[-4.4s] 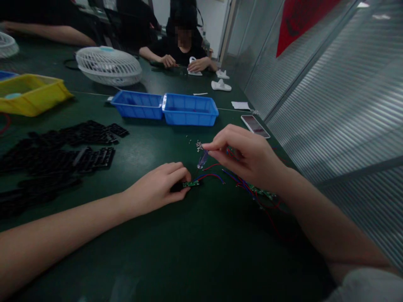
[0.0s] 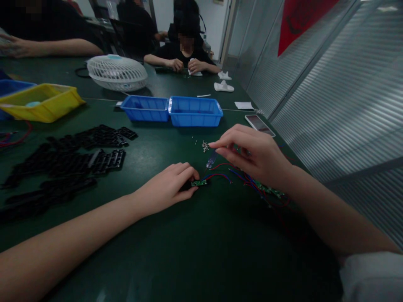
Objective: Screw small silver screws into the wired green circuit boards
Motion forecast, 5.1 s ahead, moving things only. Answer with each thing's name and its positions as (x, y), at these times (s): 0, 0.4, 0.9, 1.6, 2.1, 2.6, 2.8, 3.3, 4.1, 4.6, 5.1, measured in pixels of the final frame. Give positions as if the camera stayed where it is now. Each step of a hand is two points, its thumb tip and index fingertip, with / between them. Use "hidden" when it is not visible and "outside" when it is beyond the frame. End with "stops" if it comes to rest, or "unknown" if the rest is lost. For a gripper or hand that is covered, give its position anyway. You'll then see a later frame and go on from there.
purple-handled screwdriver: (213, 159) (218, 166) (215, 163) (222, 165) (215, 161) (215, 162) (222, 167) (214, 165) (214, 159) (218, 163) (220, 162)
right hand: (223, 154)/(215, 149) (218, 159)/(223, 157) (220, 161)/(218, 152) (220, 152)/(228, 153) (221, 159)/(216, 151) (221, 156)/(222, 152) (220, 154)/(229, 161) (218, 165)/(214, 156) (222, 154)/(220, 148) (219, 154)/(234, 156) (223, 153)/(218, 157)

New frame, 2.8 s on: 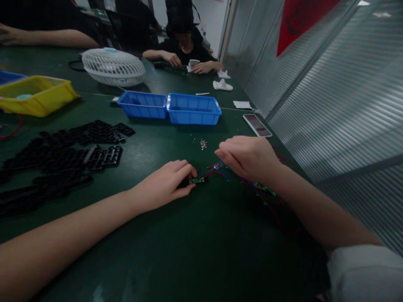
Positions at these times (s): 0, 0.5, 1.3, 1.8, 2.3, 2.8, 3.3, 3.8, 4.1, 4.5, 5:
purple-handled screwdriver: (220, 164) (212, 162) (211, 156) (216, 160) (217, 160) (209, 157) (216, 163) (212, 166) (211, 162) (211, 159) (215, 164)
right hand: (218, 151)/(227, 158) (216, 162)/(212, 153) (220, 152)/(218, 146) (217, 152)/(231, 153) (221, 151)/(216, 154) (220, 156)/(206, 147) (210, 157)/(216, 156) (217, 164)/(207, 163) (214, 163)/(198, 152) (212, 159)/(205, 152) (220, 158)/(205, 154)

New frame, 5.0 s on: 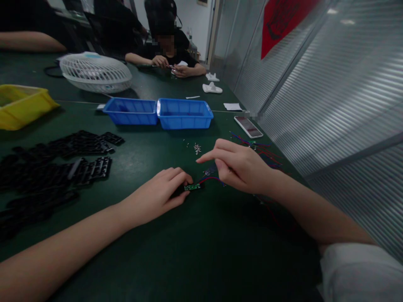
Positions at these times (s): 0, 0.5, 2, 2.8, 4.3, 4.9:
purple-handled screwdriver: (211, 170) (201, 165) (208, 166) (203, 165) (203, 164) (212, 169)
right hand: (215, 164)/(200, 161) (214, 163)/(201, 155) (212, 160)/(215, 159) (212, 167)/(203, 159) (215, 160)/(204, 155) (210, 159)/(219, 165)

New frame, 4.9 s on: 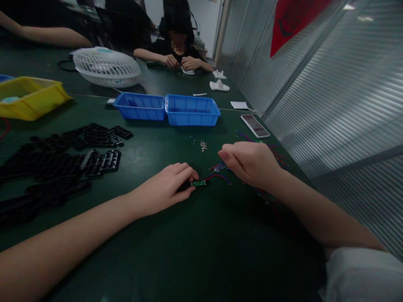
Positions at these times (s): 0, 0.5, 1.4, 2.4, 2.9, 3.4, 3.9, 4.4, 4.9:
purple-handled screwdriver: (220, 166) (214, 161) (220, 167) (213, 161) (219, 167) (214, 161) (220, 173) (215, 170) (216, 161)
right hand: (220, 156)/(227, 162) (220, 161)/(216, 152) (219, 156)/(226, 162) (220, 157)/(218, 153) (224, 162)/(216, 162) (223, 162)/(214, 153) (216, 164)/(231, 169) (208, 176)/(209, 167) (223, 162)/(207, 150)

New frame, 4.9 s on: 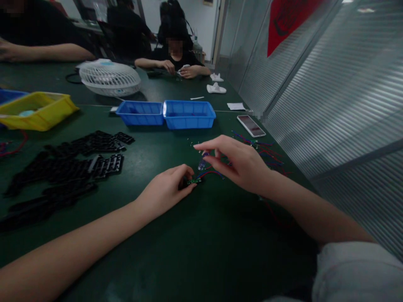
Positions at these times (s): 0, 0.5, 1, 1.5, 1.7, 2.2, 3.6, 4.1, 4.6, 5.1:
purple-handled screwdriver: (204, 161) (209, 170) (208, 159) (202, 159) (207, 162) (207, 166) (203, 161) (209, 163) (210, 162) (200, 160)
right hand: (210, 161)/(196, 151) (207, 162)/(216, 162) (207, 161)/(206, 151) (212, 156)/(200, 149) (209, 155)/(214, 156) (212, 161)/(202, 158) (210, 162)/(204, 154) (209, 155)/(218, 158) (212, 156)/(207, 155) (211, 159)/(202, 152)

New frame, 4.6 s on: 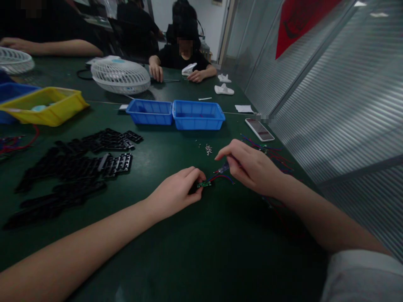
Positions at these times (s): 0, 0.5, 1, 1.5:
right hand: (227, 162)/(221, 160) (228, 166)/(218, 158) (224, 164)/(235, 173) (223, 159)/(222, 161)

